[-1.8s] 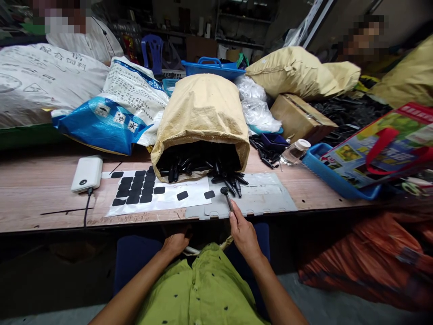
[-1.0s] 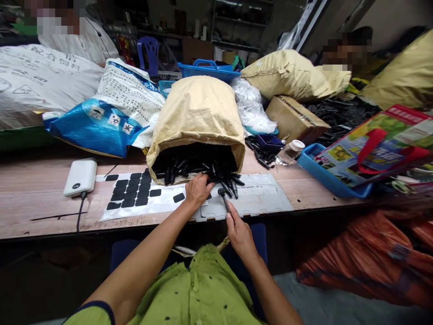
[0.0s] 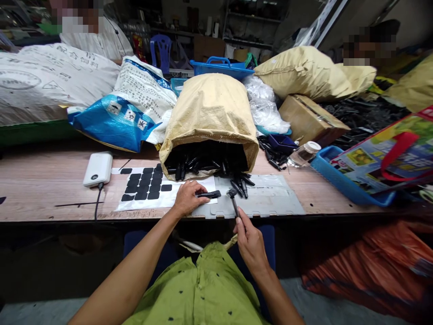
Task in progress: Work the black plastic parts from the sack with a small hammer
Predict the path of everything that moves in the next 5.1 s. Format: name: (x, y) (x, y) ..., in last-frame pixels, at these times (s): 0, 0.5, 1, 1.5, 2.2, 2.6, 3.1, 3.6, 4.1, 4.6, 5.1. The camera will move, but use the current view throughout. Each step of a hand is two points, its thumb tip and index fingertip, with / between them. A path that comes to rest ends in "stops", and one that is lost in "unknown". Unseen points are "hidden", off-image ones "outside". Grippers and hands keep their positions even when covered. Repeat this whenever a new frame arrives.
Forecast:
small hammer: (235, 208) (214, 204) (225, 203) (233, 205) (235, 206) (235, 207) (235, 208) (232, 212) (232, 213) (233, 214) (224, 210)
black plastic part: hidden hidden hidden hidden hidden hidden (238, 190) (232, 189) (227, 186) (208, 192) (206, 195)
left hand: (208, 199)/(206, 193) (208, 198)/(203, 195) (208, 198)/(205, 195) (208, 194)/(205, 192) (195, 244)/(196, 239) (232, 197)/(232, 194) (235, 192)/(235, 188) (230, 194)/(228, 190) (227, 190)/(224, 189) (204, 195)/(206, 191) (207, 198)/(208, 193)
right hand: (239, 219)/(237, 207) (219, 216)/(214, 199) (230, 214)/(227, 199) (240, 220)/(236, 203) (240, 219)/(237, 203) (240, 220)/(236, 203) (241, 222)/(236, 205) (242, 228)/(235, 210) (242, 228)/(235, 211) (239, 228)/(236, 209) (228, 222)/(225, 205)

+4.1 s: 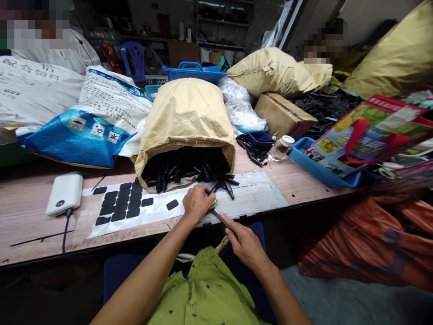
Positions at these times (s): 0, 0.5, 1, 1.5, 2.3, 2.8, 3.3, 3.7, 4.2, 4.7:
small hammer: (219, 217) (220, 217) (209, 215) (195, 217) (221, 208) (221, 208) (220, 209) (220, 209) (220, 209) (224, 217)
black plastic part: (212, 190) (193, 199) (191, 202) (193, 201) (194, 202) (194, 201) hidden hidden hidden hidden
left hand: (212, 194)/(209, 194) (189, 203)/(190, 199) (192, 206)/(193, 200) (190, 206)/(192, 201) (191, 206)/(193, 200) (192, 204)/(192, 199) (190, 245)/(193, 241) (174, 250)/(178, 246) (197, 242)/(197, 248) (250, 194)/(245, 181)
right hand: (230, 230)/(221, 214) (227, 231)/(222, 213) (213, 228)/(209, 210) (203, 228)/(197, 209) (227, 223)/(222, 207) (227, 225)/(223, 208) (227, 225)/(223, 207) (227, 225)/(223, 207) (227, 228)/(223, 209) (228, 232)/(224, 212)

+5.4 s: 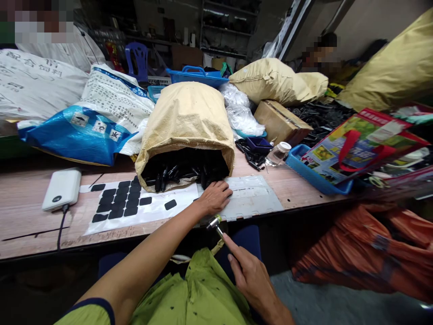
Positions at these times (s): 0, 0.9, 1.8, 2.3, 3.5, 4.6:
small hammer: (221, 235) (228, 218) (227, 219) (227, 218) (204, 221) (226, 208)
black plastic part: hidden (198, 193) (190, 194) stops
left hand: (229, 200)/(231, 195) (190, 200)/(197, 199) (191, 213)/(197, 209) (189, 211)/(187, 205) (187, 213)/(189, 207) unknown
right hand: (235, 255)/(224, 234) (229, 231)/(230, 213) (228, 232)/(228, 214) (228, 233)/(228, 213) (211, 235)/(206, 216) (231, 223)/(229, 207)

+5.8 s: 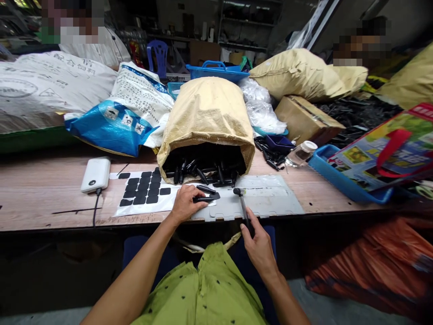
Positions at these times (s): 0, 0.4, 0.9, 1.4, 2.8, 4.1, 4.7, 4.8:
small hammer: (244, 209) (216, 215) (217, 214) (240, 208) (243, 208) (244, 209) (217, 211) (215, 210)
left hand: (206, 203)/(204, 197) (206, 204)/(204, 198) (207, 203)/(203, 199) (207, 204)/(203, 199) (188, 242)/(188, 246) (205, 199)/(204, 194) stops
right hand: (243, 224)/(246, 207) (221, 234)/(219, 212) (219, 232)/(217, 212) (243, 224)/(243, 208) (247, 226)/(246, 209) (245, 226)/(247, 209) (223, 231)/(221, 211) (220, 231)/(218, 211)

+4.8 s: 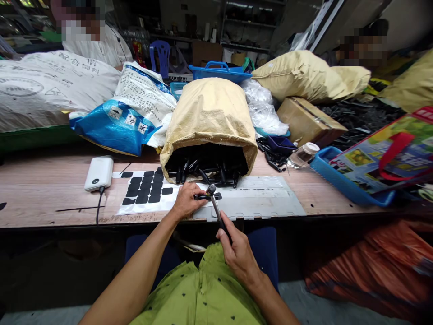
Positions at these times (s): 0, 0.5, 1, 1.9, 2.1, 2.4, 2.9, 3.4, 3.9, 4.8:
small hammer: (217, 210) (220, 211) (237, 210) (241, 212) (241, 211) (241, 211) (241, 212) (241, 210) (220, 210) (247, 210)
black plastic part: hidden hidden (204, 176) (204, 176) (204, 176) (204, 176) (207, 177) (209, 198) stops
left hand: (207, 200)/(207, 195) (206, 200)/(208, 195) (206, 201)/(207, 195) (197, 238)/(199, 235) (193, 246)/(193, 246) (212, 225)/(213, 221) (209, 185)/(211, 181) (209, 201)/(207, 196) stops
right hand: (222, 231)/(221, 211) (223, 232)/(222, 211) (240, 231)/(241, 213) (244, 231)/(245, 214) (245, 231)/(244, 214) (245, 231)/(245, 214) (245, 232)/(245, 214) (248, 232)/(246, 215) (229, 233)/(225, 215) (253, 230)/(251, 215)

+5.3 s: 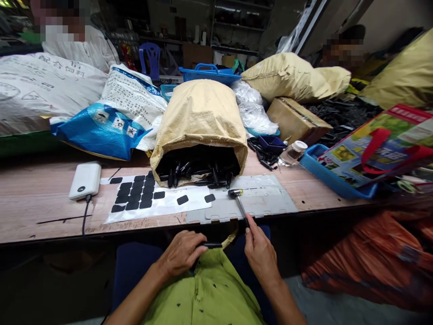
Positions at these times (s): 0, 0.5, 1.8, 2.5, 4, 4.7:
small hammer: (242, 209) (241, 207) (241, 208) (213, 219) (240, 207) (241, 208)
black plastic part: hidden hidden (197, 202) (196, 202) (208, 215) hidden
right hand: (250, 231)/(247, 213) (250, 230)/(247, 213) (250, 230)/(247, 213) (220, 239)/(218, 218) (248, 229)/(244, 213) (248, 229)/(245, 213)

